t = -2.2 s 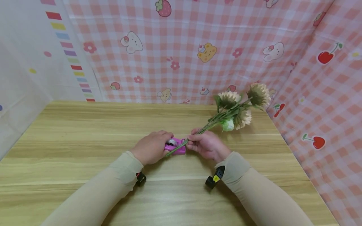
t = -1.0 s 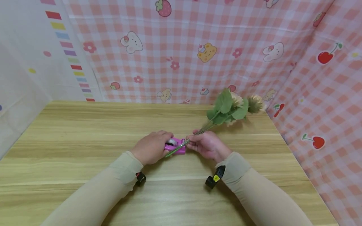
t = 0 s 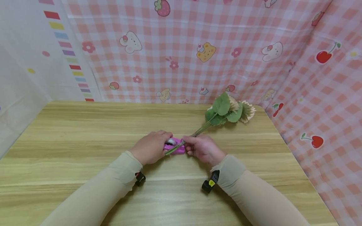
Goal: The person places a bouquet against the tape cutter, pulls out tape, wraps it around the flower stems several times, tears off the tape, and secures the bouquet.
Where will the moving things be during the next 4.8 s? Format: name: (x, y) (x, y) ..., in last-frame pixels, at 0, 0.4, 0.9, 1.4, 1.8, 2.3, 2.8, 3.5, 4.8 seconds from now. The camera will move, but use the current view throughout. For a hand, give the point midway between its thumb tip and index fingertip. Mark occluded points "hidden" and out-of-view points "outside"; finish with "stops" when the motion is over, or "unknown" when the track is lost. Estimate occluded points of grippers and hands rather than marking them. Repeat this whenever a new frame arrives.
artificial flower bouquet: (217, 117) (218, 119) (219, 120) (220, 120) (222, 120) (222, 121) (224, 121) (224, 121) (213, 112)
right hand: (182, 138) (184, 137) (187, 137) (189, 137) (191, 137) (191, 136) (194, 136) (193, 136) (189, 139)

